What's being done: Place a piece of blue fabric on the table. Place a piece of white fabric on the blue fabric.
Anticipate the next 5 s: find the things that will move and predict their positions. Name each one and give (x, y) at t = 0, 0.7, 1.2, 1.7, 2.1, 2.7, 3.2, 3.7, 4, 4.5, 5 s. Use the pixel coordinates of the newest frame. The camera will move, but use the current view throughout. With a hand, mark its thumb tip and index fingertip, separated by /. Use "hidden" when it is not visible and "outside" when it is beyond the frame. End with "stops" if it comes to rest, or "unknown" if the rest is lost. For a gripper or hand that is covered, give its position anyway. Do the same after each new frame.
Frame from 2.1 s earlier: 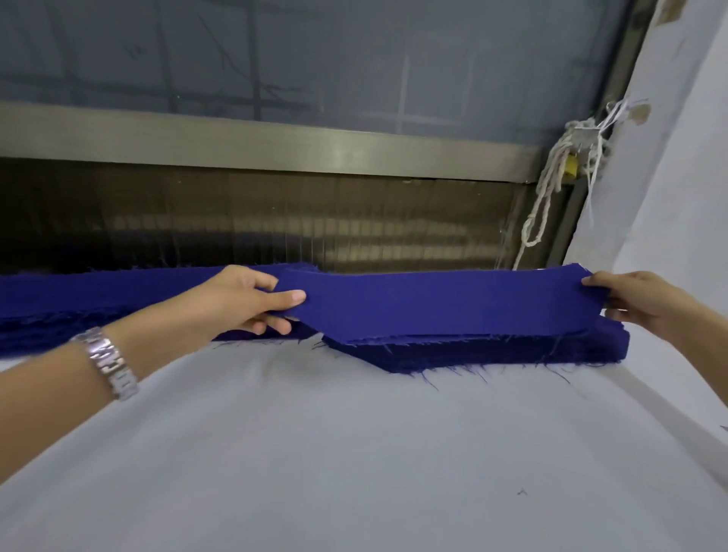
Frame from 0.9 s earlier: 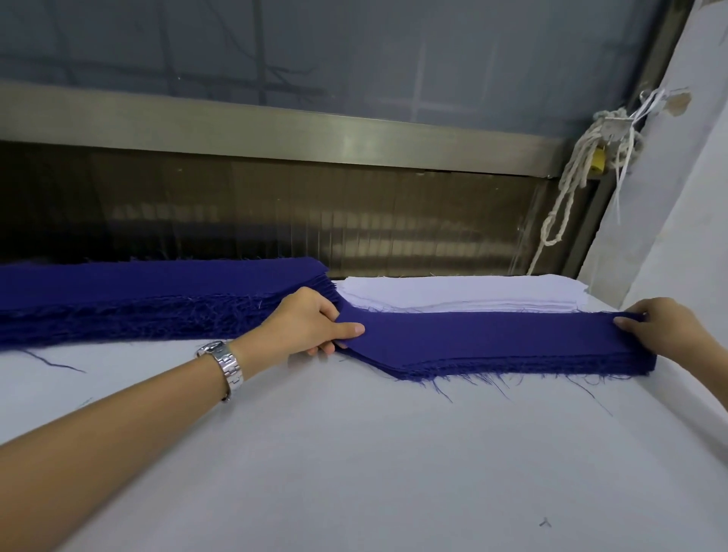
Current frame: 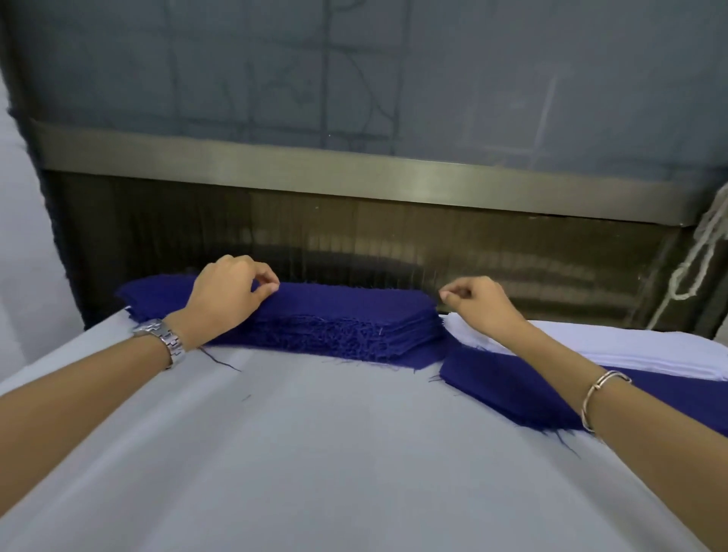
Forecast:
blue fabric piece: (284, 300) (281, 299) (288, 294) (287, 298) (292, 291) (315, 268) (449, 417) (482, 492) (474, 492) (463, 495) (463, 495)
left hand: (275, 282)/(275, 279) (255, 293)/(262, 281) (256, 291)/(264, 268) (257, 292)/(268, 269) (258, 291)/(267, 267) (179, 246)/(182, 243) (269, 385)/(263, 390) (300, 428)/(247, 440) (292, 422)/(254, 431) (330, 367)/(282, 385) (468, 301)/(471, 302)
right hand: (444, 292)/(440, 295) (408, 290)/(413, 286) (419, 279)/(422, 286) (417, 282)/(414, 274) (426, 288)/(424, 291) (480, 238)/(485, 242) (649, 402)/(646, 394) (672, 459)/(696, 459) (686, 478)/(713, 475) (691, 441)/outside outside/(720, 347)

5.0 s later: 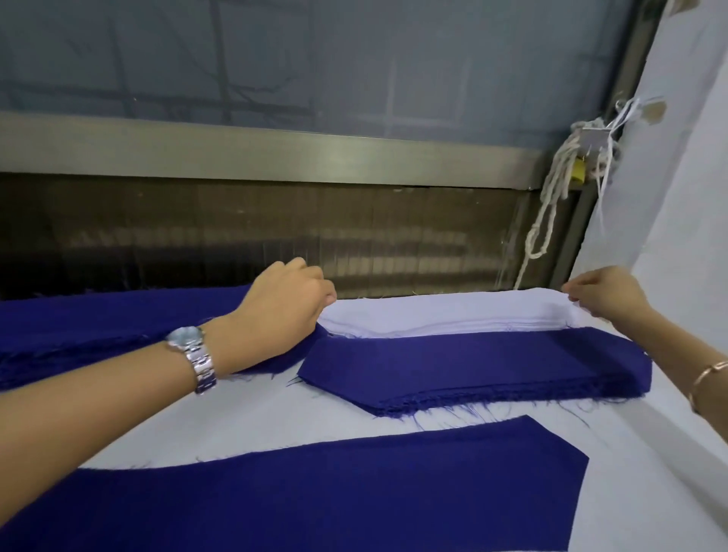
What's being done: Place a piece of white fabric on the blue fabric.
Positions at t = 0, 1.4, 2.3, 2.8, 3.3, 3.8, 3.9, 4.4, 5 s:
white fabric piece: (449, 311) (446, 312) (452, 304) (455, 290) (389, 344) (340, 474) (343, 487) (340, 490) (333, 493)
left hand: (330, 287)/(339, 287) (347, 311)/(343, 298) (347, 310)/(352, 293) (345, 267)/(340, 272) (204, 330)/(209, 347) (58, 508)/(51, 508) (66, 507)/(44, 516) (72, 493)/(58, 512) (67, 500)/(23, 512)
right hand: (571, 291)/(565, 298) (561, 293)/(555, 282) (567, 291)/(572, 290) (582, 280)/(586, 277) (548, 316)/(555, 325) (544, 413)/(561, 411) (544, 420)/(554, 418) (538, 434)/(551, 425) (540, 440)/(555, 426)

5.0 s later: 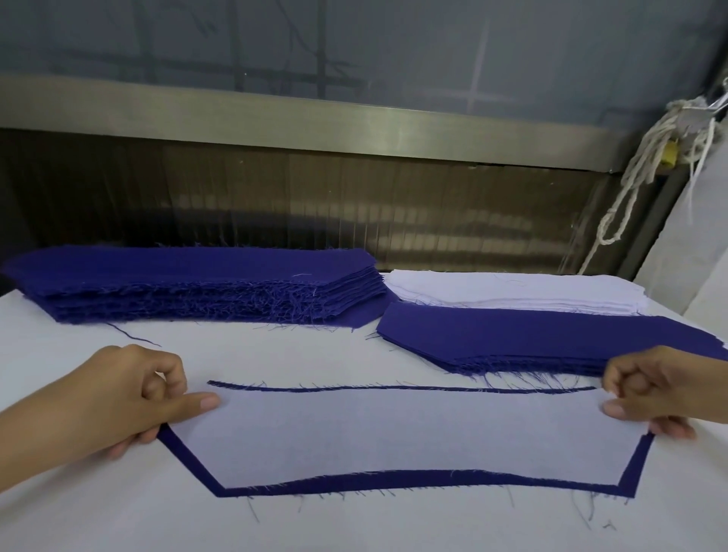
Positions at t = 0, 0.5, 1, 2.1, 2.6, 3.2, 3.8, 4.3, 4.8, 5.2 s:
white fabric piece with a loose thread: (514, 288) (514, 288) (514, 288) (506, 290) (510, 283) (518, 261) (454, 296) (404, 410) (407, 427) (408, 429)
left hand: (214, 400)/(177, 407) (197, 382)/(160, 385) (377, 279)/(378, 278) (412, 273)/(409, 274) (412, 276)/(411, 260) (411, 236)/(406, 240) (294, 263)/(287, 281) (203, 390)/(156, 405) (205, 407)/(150, 424) (207, 409)/(155, 422)
right hand: (603, 414)/(619, 404) (619, 406)/(633, 406) (633, 278)/(630, 289) (615, 281)/(617, 289) (628, 279)/(634, 275) (645, 261)/(651, 260) (634, 304)/(647, 315) (597, 399)/(604, 404) (595, 411)/(623, 406) (598, 413)/(616, 409)

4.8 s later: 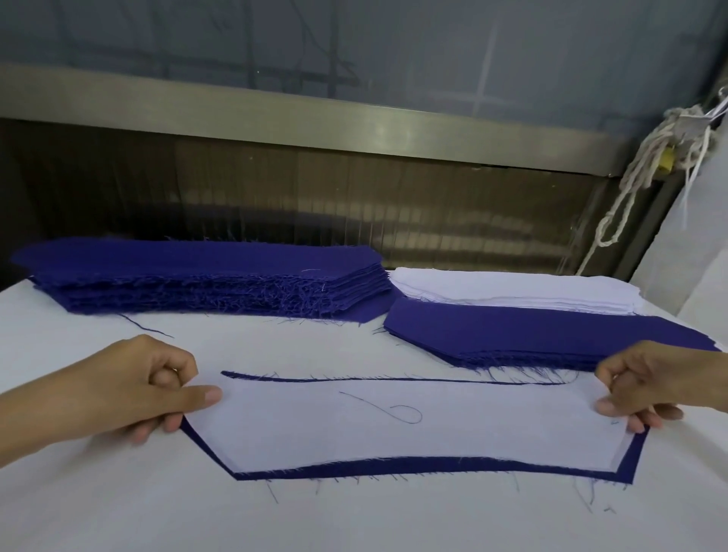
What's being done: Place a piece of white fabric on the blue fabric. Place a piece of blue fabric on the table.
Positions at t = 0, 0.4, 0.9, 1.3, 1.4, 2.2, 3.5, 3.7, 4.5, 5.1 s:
blue fabric piece: (202, 258) (202, 258) (202, 258) (202, 258) (202, 258) (212, 253) (199, 241) (188, 235) (385, 352) (416, 428)
left hand: (220, 396)/(166, 412) (223, 397)/(171, 410) (203, 386)/(144, 404) (171, 271)/(152, 287) (180, 259)/(173, 265) (237, 248)/(235, 239) (68, 235)/(56, 229) (46, 218)/(29, 232) (186, 312)/(157, 346) (201, 377)/(166, 402)
right hand: (592, 406)/(619, 402) (596, 408)/(612, 405) (607, 407)/(619, 394) (531, 343)/(537, 349) (495, 314)/(493, 324) (354, 246)/(361, 250) (368, 229)/(369, 226) (371, 228)/(373, 225) unknown

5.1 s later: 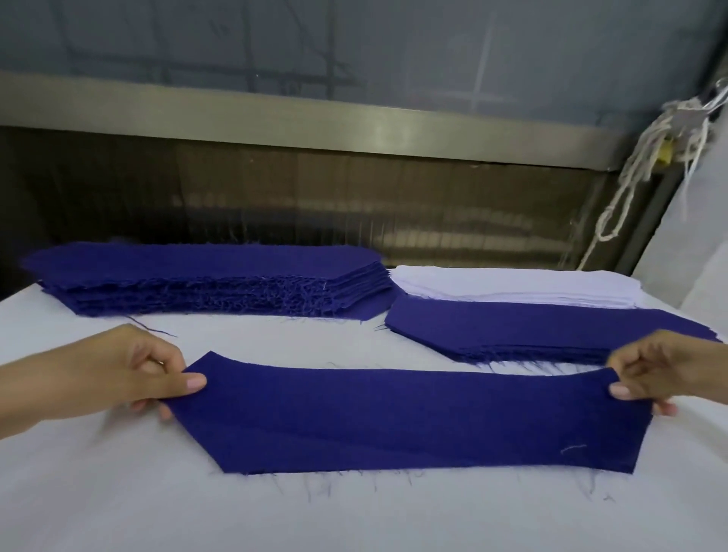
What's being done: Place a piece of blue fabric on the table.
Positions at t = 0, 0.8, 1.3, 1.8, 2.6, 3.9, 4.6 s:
left hand: (207, 374)/(173, 400) (211, 383)/(169, 408) (207, 389)/(179, 400) (205, 375)/(179, 376) (187, 401)/(177, 380) (206, 400)/(210, 363) (231, 410)/(253, 351)
right hand: (595, 382)/(604, 383) (616, 395)/(629, 394) (621, 406)/(635, 402) (624, 392)/(620, 391) (616, 402)/(613, 386) (598, 400)/(620, 399) (613, 399)/(610, 392)

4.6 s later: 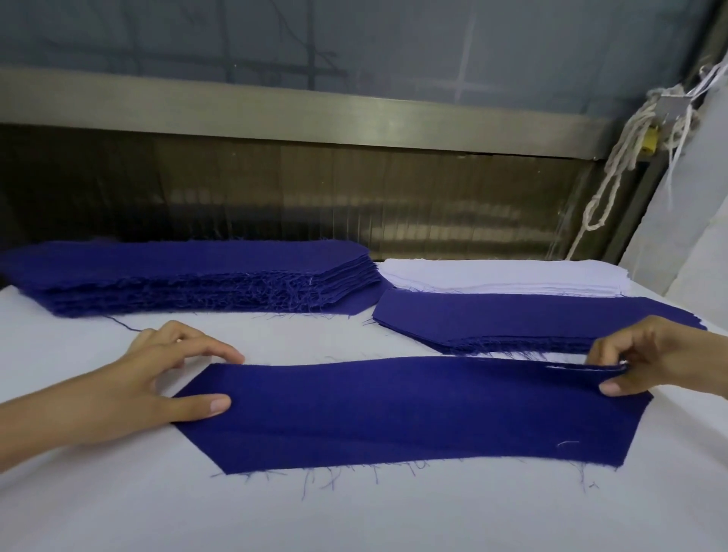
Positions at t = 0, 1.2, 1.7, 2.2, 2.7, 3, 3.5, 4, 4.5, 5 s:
blue fabric piece: (415, 410) (491, 289) (519, 306) (521, 316) (523, 318) (525, 318) (515, 318) stops
blue fabric piece: (191, 258) (191, 258) (191, 258) (191, 258) (191, 258) (191, 258) (191, 258) (191, 258) (191, 258) (210, 257)
left hand: (213, 409)/(237, 348) (347, 276)/(345, 281) (405, 287)/(395, 293) (400, 303)/(387, 312) (403, 302)/(386, 310) (393, 298)/(372, 321) (309, 247)/(296, 265) (194, 240)/(195, 236) (197, 246)/(203, 234) (197, 248)/(209, 232)
right hand: (597, 386)/(595, 379) (652, 281)/(656, 287) (659, 303)/(681, 312) (653, 311)/(696, 317) (662, 314)/(701, 325) (669, 321)/(707, 332) (609, 280)/(607, 271) (411, 245)/(408, 253) (336, 241)/(348, 247) (341, 240)/(339, 237)

